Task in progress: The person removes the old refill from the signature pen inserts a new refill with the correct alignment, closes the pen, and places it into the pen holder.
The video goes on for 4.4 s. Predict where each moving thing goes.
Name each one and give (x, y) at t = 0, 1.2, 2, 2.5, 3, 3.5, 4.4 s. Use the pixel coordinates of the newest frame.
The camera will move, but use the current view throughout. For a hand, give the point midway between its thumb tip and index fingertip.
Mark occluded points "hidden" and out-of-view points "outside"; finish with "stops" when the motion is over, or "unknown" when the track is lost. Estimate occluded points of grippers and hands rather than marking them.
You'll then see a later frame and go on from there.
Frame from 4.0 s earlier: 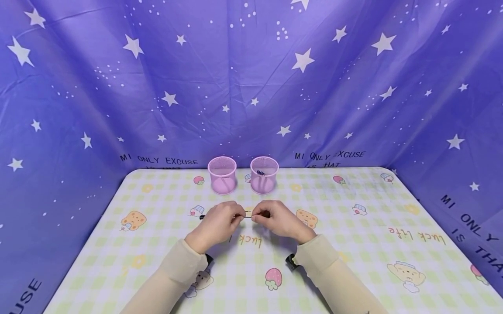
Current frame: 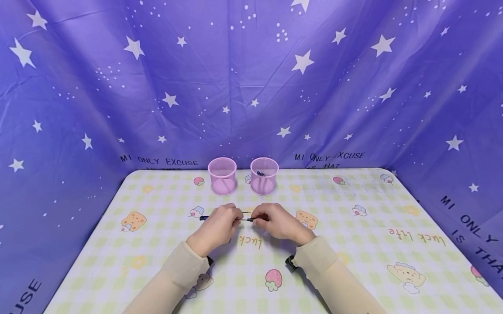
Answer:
blue pen barrel: (204, 218) (204, 218) (223, 218) (221, 218) (220, 218) (220, 224) (221, 225)
left hand: (245, 222) (233, 220) (224, 218) (222, 220) (220, 223) (220, 229) (220, 228)

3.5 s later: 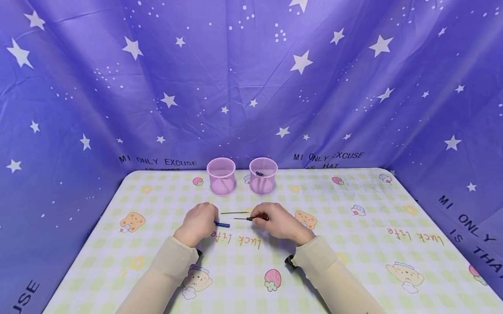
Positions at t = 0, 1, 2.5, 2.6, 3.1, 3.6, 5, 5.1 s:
blue pen barrel: (219, 224) (219, 226) (221, 218) (220, 218) (216, 216) (219, 219) (229, 222) (230, 222)
left hand: (219, 229) (219, 228) (225, 221) (224, 221) (221, 219) (221, 220) (230, 223) (231, 223)

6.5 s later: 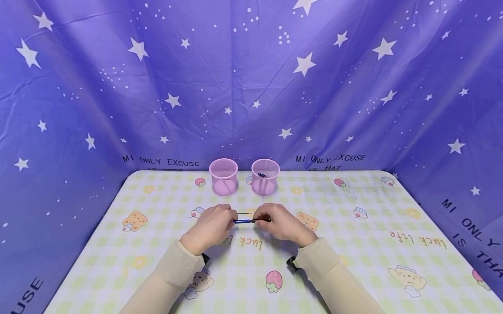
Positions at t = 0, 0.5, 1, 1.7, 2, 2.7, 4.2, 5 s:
left hand: (240, 224) (240, 225) (240, 225) (240, 225) (239, 225) (244, 222) stops

